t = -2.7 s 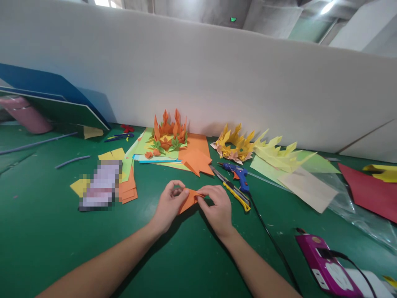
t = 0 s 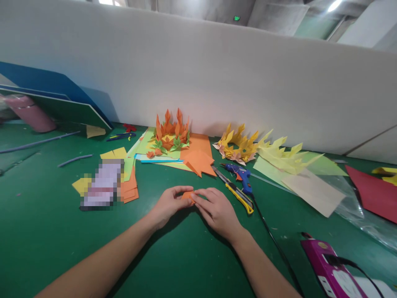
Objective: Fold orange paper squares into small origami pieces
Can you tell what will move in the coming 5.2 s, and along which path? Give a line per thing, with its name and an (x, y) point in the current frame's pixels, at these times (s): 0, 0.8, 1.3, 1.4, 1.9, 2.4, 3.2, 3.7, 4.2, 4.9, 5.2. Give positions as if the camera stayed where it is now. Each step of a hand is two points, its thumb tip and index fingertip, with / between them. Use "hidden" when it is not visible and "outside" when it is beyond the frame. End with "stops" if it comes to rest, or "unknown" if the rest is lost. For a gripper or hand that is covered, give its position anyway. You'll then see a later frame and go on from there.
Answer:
folded orange paper piece: (188, 197) (191, 198) (193, 205) (193, 204) (193, 199) (195, 198) (195, 203) (193, 196) stops
left hand: (198, 202)/(193, 189) (199, 203)/(196, 184) (200, 203)/(195, 194) (198, 203)/(194, 194) (196, 194)/(188, 187) (196, 197)/(191, 188) (199, 200)/(194, 204) (195, 191)/(190, 194) (195, 191)/(187, 188) (192, 193)/(192, 191) (193, 195)/(193, 193)
right hand: (197, 203)/(188, 198) (199, 197)/(198, 195) (198, 200)/(201, 207) (198, 200)/(200, 207) (202, 193)/(201, 187) (199, 201)/(200, 199) (201, 198)/(201, 201) (200, 199)/(199, 191) (199, 199)/(199, 201) (196, 203)/(197, 203) (196, 202)/(199, 205)

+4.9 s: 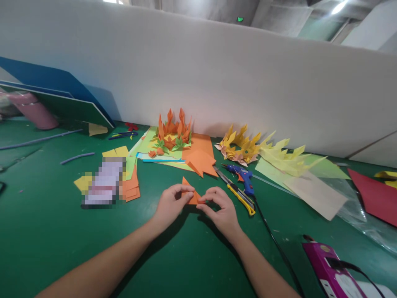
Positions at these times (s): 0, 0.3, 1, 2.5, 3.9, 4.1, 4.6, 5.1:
left hand: (194, 193)/(194, 191) (195, 195)/(195, 193) (195, 202)/(199, 196) (198, 198)/(197, 195) (196, 202)/(194, 188) (195, 203)/(194, 189) stops

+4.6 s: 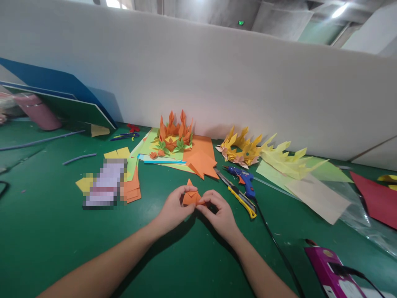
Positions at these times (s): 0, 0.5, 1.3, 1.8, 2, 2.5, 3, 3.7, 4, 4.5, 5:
folded orange paper piece: (192, 196) (193, 197) (196, 198) (199, 204) (201, 204) (200, 203) (198, 196) (196, 201) (195, 204) (195, 209) (195, 204)
left hand: (196, 205)/(196, 191) (193, 205)/(199, 193) (194, 203)/(202, 200) (202, 207)/(203, 201) (203, 203)/(198, 201) (200, 202)/(199, 200) (202, 201)/(189, 196) (202, 206)/(195, 198) (202, 201)/(197, 207) (201, 203)/(196, 208) (203, 211)/(199, 201)
right hand: (198, 205)/(199, 206) (198, 203)/(202, 201) (199, 201)/(201, 204) (202, 201)/(208, 209) (203, 199)/(208, 208) (200, 200)/(206, 210) (197, 207)/(203, 214) (197, 208)/(207, 220) stops

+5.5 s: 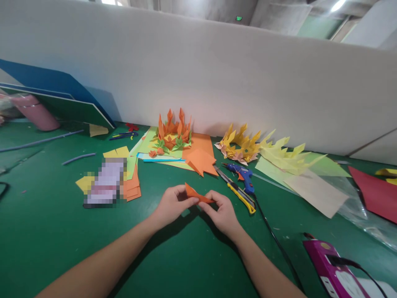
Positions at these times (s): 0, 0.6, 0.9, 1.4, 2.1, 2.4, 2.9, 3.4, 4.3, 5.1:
folded orange paper piece: (195, 195) (200, 194) (196, 197) (198, 199) (197, 203) (196, 206) (195, 208) (193, 207) (193, 204) (190, 201)
left hand: (199, 200)/(196, 199) (194, 190)/(198, 183) (198, 193)/(194, 184) (199, 196)/(197, 191) (204, 201)/(199, 196) (203, 197)/(197, 200) (202, 195)/(198, 196) (202, 196)/(200, 196) (203, 204)/(201, 197) (200, 202)/(197, 193)
right hand: (199, 202)/(206, 209) (211, 196)/(208, 193) (208, 200)/(201, 196) (205, 197)/(198, 188) (208, 198)/(203, 197) (206, 199)/(201, 200) (204, 199)/(198, 199) (201, 198)/(198, 199) (203, 196)/(199, 197) (201, 200)/(190, 192)

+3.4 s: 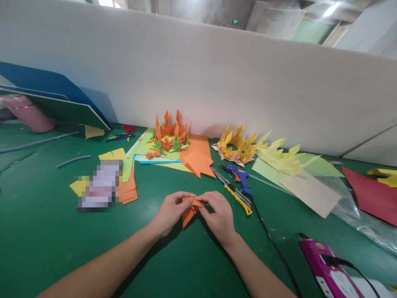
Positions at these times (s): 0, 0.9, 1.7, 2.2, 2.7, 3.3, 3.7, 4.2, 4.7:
folded orange paper piece: (190, 210) (190, 207) (187, 204) (187, 204) (187, 204) (189, 205) (192, 209) (191, 204) (192, 200)
left hand: (199, 199)/(197, 199) (200, 207)/(199, 200) (197, 205)/(194, 195) (197, 206)/(192, 192) (196, 198)/(190, 190) (198, 205)/(190, 195) (200, 207)/(192, 196) (198, 202)/(188, 193) (196, 195)/(192, 194)
right hand: (198, 200)/(196, 201) (200, 199)/(197, 199) (198, 202)/(187, 195) (198, 204)/(186, 197) (203, 202)/(189, 196) (197, 201)/(196, 204) (198, 201)/(200, 206) (200, 198)/(201, 203) (197, 200)/(199, 195)

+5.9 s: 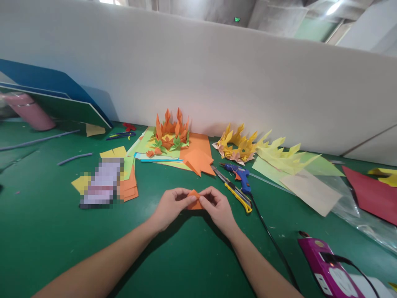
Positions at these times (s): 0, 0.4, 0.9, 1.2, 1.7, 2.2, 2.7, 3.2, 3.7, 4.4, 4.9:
folded orange paper piece: (195, 200) (195, 201) (194, 202) (195, 205) (193, 206) (197, 203) (194, 192) (190, 190) (189, 190) (189, 192) (193, 195)
left hand: (200, 198)/(197, 197) (198, 198)/(194, 200) (198, 197)/(193, 200) (198, 199)/(192, 204) (193, 191)/(187, 203) (199, 196)/(193, 205) (195, 191)/(191, 193) (192, 187)/(186, 193) (192, 187)/(184, 193) (193, 189)/(183, 188) (196, 195)/(193, 191)

